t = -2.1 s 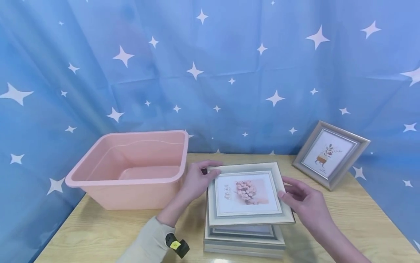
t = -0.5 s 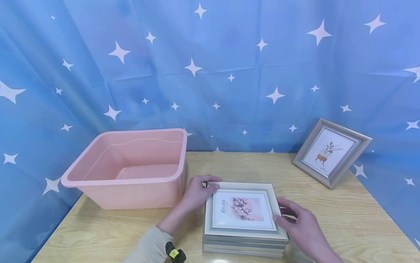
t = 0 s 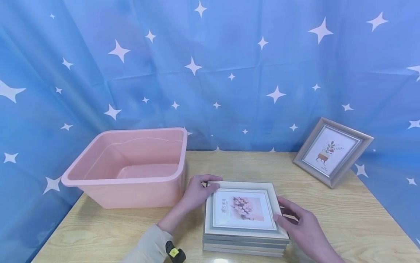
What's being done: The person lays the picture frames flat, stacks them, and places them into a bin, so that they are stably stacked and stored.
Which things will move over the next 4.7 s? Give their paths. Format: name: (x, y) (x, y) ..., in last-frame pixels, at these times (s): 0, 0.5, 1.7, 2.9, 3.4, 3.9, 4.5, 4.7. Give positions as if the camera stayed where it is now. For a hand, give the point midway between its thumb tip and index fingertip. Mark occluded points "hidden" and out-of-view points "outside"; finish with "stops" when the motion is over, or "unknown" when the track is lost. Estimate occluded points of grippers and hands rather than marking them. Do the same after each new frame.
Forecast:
silver picture frame with deer print: (332, 152) (332, 152) (332, 152) (326, 162) (323, 158) (321, 165) (289, 180) (281, 185)
left hand: (226, 183) (226, 183) (226, 182) (226, 182) (226, 181) (227, 170) (243, 165) (248, 162)
right hand: (280, 206) (286, 197) (355, 124) (351, 137) (364, 141) (373, 149) (333, 154) (321, 157)

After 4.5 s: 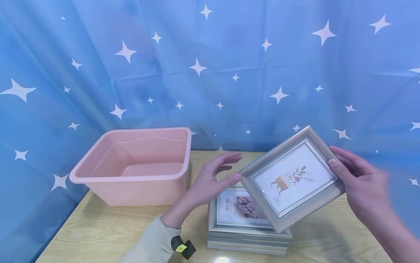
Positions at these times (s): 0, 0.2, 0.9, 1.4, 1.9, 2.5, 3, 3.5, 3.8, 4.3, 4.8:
silver picture frame with deer print: (293, 179) (284, 183) (268, 190) (270, 188) (266, 184) (252, 187) (247, 197) (246, 200) stops
left hand: (247, 164) (252, 161) (259, 160) (256, 163) (247, 165) (236, 161) (234, 171) (235, 174) stops
right hand: (336, 154) (324, 157) (305, 159) (307, 158) (305, 159) (295, 179) (290, 201) (290, 207) stops

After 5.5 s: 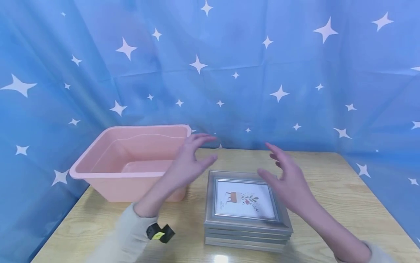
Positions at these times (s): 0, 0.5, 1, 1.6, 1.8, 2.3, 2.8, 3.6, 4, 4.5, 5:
pink plastic bin: (136, 161) (136, 161) (136, 161) (140, 161) (146, 159) (157, 154) (169, 152) (190, 149) (202, 149) (220, 148) (233, 148)
left hand: (221, 148) (146, 143) (91, 147) (97, 149) (102, 147) (118, 143) (129, 142) (152, 137) (165, 136) (183, 134) (194, 134)
right hand: (267, 156) (213, 140) (169, 148) (180, 147) (185, 143) (200, 137) (209, 134) (232, 132) (244, 131) (262, 132) (277, 132)

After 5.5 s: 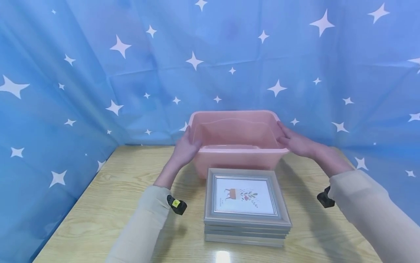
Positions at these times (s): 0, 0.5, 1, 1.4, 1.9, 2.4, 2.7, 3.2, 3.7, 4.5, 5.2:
silver picture frame with deer print: (245, 196) (245, 196) (245, 196) (245, 196) (244, 198) (244, 197) (244, 197) (244, 198) (246, 204) (248, 201) (248, 177)
left hand: (199, 133) (197, 126) (202, 159) (219, 182) (223, 186) (221, 187) (223, 187) (222, 189) (220, 194) (217, 191) (214, 168)
right hand: (282, 128) (288, 121) (291, 158) (276, 187) (274, 187) (274, 189) (275, 189) (275, 190) (280, 199) (288, 197) (294, 174)

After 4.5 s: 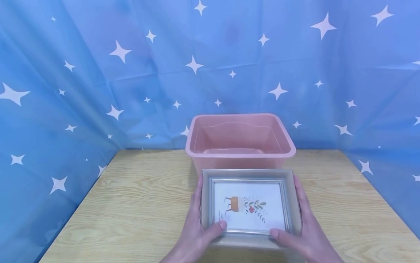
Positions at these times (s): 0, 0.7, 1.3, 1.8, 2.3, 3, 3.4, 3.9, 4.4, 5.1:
silver picture frame with deer print: (250, 207) (249, 182) (249, 148) (241, 119) (235, 115) (236, 120) (235, 123) stops
stack of picture frames: hidden hidden hidden (241, 155) (236, 146) stops
left hand: (217, 198) (214, 175) (215, 138) (211, 112) (211, 109) (216, 115) (216, 121) stops
right hand: (290, 203) (296, 181) (294, 143) (280, 112) (266, 106) (264, 114) (262, 119) stops

